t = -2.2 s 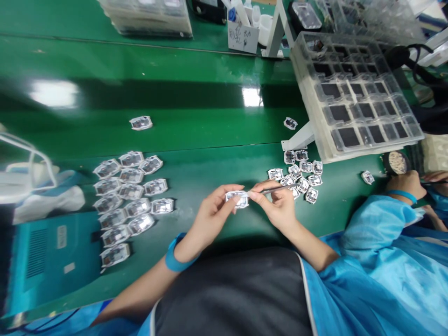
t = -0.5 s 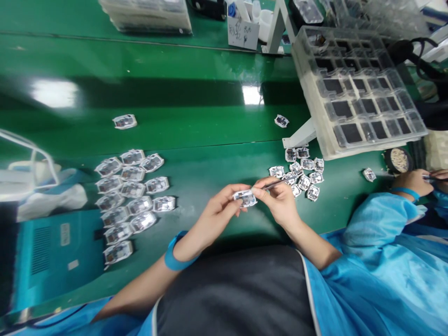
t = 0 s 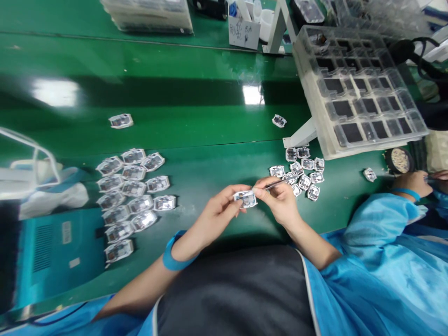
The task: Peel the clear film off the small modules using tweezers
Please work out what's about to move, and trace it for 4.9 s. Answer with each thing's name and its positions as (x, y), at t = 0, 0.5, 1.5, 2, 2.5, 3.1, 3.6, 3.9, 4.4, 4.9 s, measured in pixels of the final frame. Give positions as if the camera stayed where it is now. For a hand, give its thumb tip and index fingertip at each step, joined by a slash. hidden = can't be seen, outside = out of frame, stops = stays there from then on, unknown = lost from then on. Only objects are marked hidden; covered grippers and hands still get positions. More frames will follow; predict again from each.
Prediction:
metal tweezers: (272, 185) (273, 187) (271, 189) (283, 209) (282, 203) (279, 200) (272, 190) (272, 190) (277, 196) (279, 196)
left hand: (246, 201)/(250, 190) (245, 202)/(251, 194) (243, 188)/(245, 193) (245, 190)/(244, 193) (244, 192)/(245, 195) (243, 191)/(246, 196) (246, 192)/(246, 196) (247, 192)/(245, 197) (247, 193)/(246, 195) (248, 197)/(248, 194)
right hand: (252, 190)/(256, 189) (252, 193)/(255, 191) (252, 192)/(254, 191) (252, 205)/(252, 206) (254, 202)/(254, 204) (252, 201)/(253, 202) (252, 194)/(253, 193) (253, 195)/(253, 193) (253, 198)/(253, 198) (254, 198)/(254, 198)

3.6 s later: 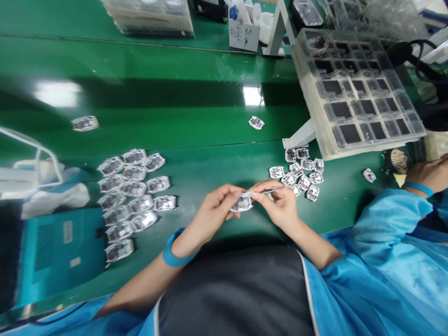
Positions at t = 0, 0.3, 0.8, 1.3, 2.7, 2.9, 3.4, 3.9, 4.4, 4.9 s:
metal tweezers: (271, 190) (271, 190) (276, 196) (277, 196) (266, 181) (260, 181) (261, 180) (262, 178) (282, 174) (276, 186)
small white and black module: (241, 203) (240, 203) (241, 203) (242, 202) (236, 179) (217, 146) (210, 117) (201, 115) stops
small white and black module: (256, 123) (256, 123) (256, 123) (256, 123) (256, 123) (256, 123) (256, 123) (241, 116) (256, 173) (249, 184)
left hand: (245, 192)/(245, 196) (246, 192)/(245, 197) (246, 194)/(246, 196) (247, 197)/(247, 194) (241, 184)/(238, 175) (224, 151)/(220, 143) (220, 124)/(210, 108) (240, 138)/(232, 130) (253, 188)/(247, 167) (251, 191)/(248, 171)
right hand: (251, 194)/(252, 193) (252, 195)/(253, 193) (252, 198)/(252, 198) (253, 198)/(254, 198) (252, 183)/(253, 180) (249, 183)/(249, 181) (247, 183)/(246, 181) (252, 178)/(252, 176) (261, 172)/(263, 170) (256, 184)/(256, 185)

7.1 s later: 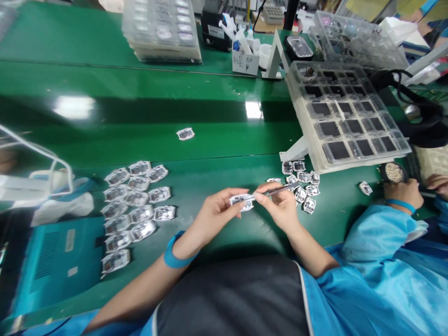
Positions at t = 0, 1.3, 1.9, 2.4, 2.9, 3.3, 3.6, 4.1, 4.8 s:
left hand: (249, 205)/(249, 194) (246, 205)/(249, 193) (247, 205)/(249, 192) (247, 205)/(249, 193) (246, 205)/(248, 194) (247, 205)/(248, 194) (245, 197)/(246, 194) (240, 195)/(249, 192) (244, 201)/(248, 195)

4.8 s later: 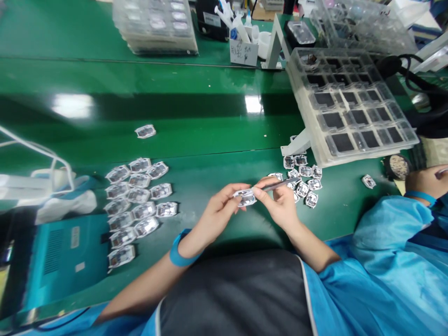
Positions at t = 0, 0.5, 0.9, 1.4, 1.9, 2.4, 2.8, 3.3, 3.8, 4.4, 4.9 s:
metal tweezers: (275, 185) (273, 185) (273, 185) (272, 188) (272, 188) (272, 191) (276, 191) (272, 190) (275, 200) (272, 193) (271, 193)
small white and black module: (245, 198) (245, 199) (246, 200) (245, 201) (244, 201) (241, 198) (243, 200) (242, 204) stops
left hand: (246, 196)/(250, 190) (247, 200)/(252, 192) (248, 202)/(252, 192) (247, 204)/(251, 191) (244, 200)/(250, 192) (242, 192)/(247, 187) (242, 192)/(246, 189) (244, 190)/(246, 194) stops
right hand: (254, 189)/(255, 189) (253, 189)/(255, 189) (253, 190)/(255, 188) (252, 193)/(255, 192) (251, 194)/(253, 193) (255, 192)/(257, 190) (259, 189)/(260, 189) (252, 193)/(253, 192) (252, 202)/(254, 203) (253, 196)/(254, 196) (253, 196)/(253, 196)

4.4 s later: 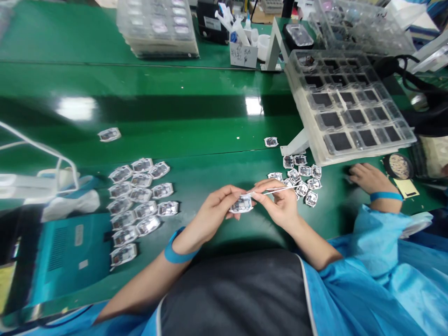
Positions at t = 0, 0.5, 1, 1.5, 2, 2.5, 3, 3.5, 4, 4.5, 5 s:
small white and black module: (241, 203) (239, 203) (241, 202) (241, 199) (242, 189) (228, 153) (222, 144) (215, 133) stops
small white and black module: (271, 142) (271, 142) (271, 142) (271, 142) (271, 142) (271, 142) (271, 142) (257, 145) (244, 186) (244, 193) (249, 195)
left hand: (246, 192)/(247, 197) (245, 191)/(245, 196) (245, 194)/(247, 194) (245, 194)/(247, 192) (250, 198)/(249, 186) (232, 159)/(227, 152) (248, 145)/(241, 130) (252, 156)/(248, 146) (245, 195)/(241, 180) (245, 193)/(243, 185) (247, 196)/(249, 186)
right hand: (253, 194)/(253, 194) (252, 194)/(252, 194) (252, 196)/(252, 195) (251, 197)/(252, 198) (251, 189)/(252, 188) (251, 187)/(250, 185) (250, 188)/(249, 186) (260, 181)/(260, 180) (246, 195)/(247, 194) (255, 191)/(256, 190) (260, 188)/(260, 187)

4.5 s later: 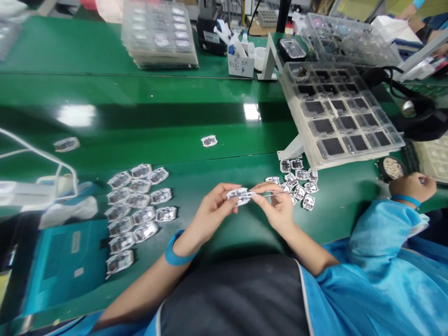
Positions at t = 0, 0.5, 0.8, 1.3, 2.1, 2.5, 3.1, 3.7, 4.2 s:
small white and black module: (239, 196) (245, 198) (245, 198) (246, 197) (245, 199) (246, 199) (248, 197) (249, 195) (252, 194)
left hand: (242, 197)/(241, 190) (245, 200)/(247, 191) (246, 198)/(247, 191) (247, 204)/(247, 194) (246, 206)/(246, 195) (246, 207)/(246, 195) (248, 205)/(246, 193) (246, 197)/(246, 191) (242, 193)/(249, 191)

